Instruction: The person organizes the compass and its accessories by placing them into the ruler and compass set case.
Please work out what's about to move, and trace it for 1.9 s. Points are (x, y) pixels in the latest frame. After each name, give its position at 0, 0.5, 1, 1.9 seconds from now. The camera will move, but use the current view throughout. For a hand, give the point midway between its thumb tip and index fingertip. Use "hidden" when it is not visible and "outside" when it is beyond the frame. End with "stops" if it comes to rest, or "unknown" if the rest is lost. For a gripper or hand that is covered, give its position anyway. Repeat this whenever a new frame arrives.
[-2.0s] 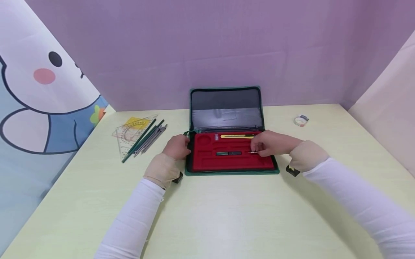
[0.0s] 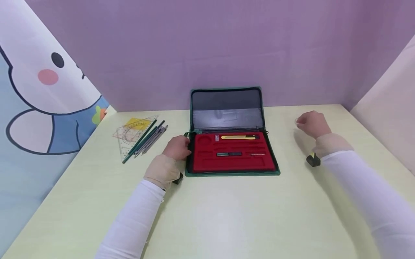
white tape roll: (300, 121) (299, 121) (298, 121) (291, 119)

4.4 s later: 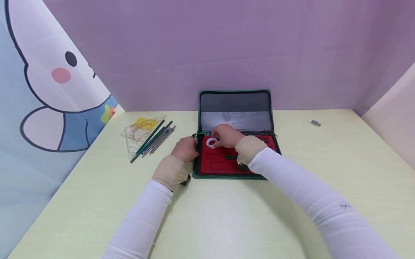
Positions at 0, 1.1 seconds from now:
right hand: (210, 144) (246, 133)

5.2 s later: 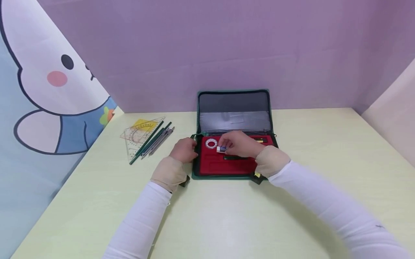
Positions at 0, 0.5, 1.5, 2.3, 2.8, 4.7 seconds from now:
eraser with blue sleeve: (222, 150) (212, 155) stops
left hand: (195, 148) (195, 149) (195, 149) (195, 149) (198, 150) (160, 145)
right hand: (221, 151) (211, 156) (208, 158) (277, 137) (280, 149) (281, 151)

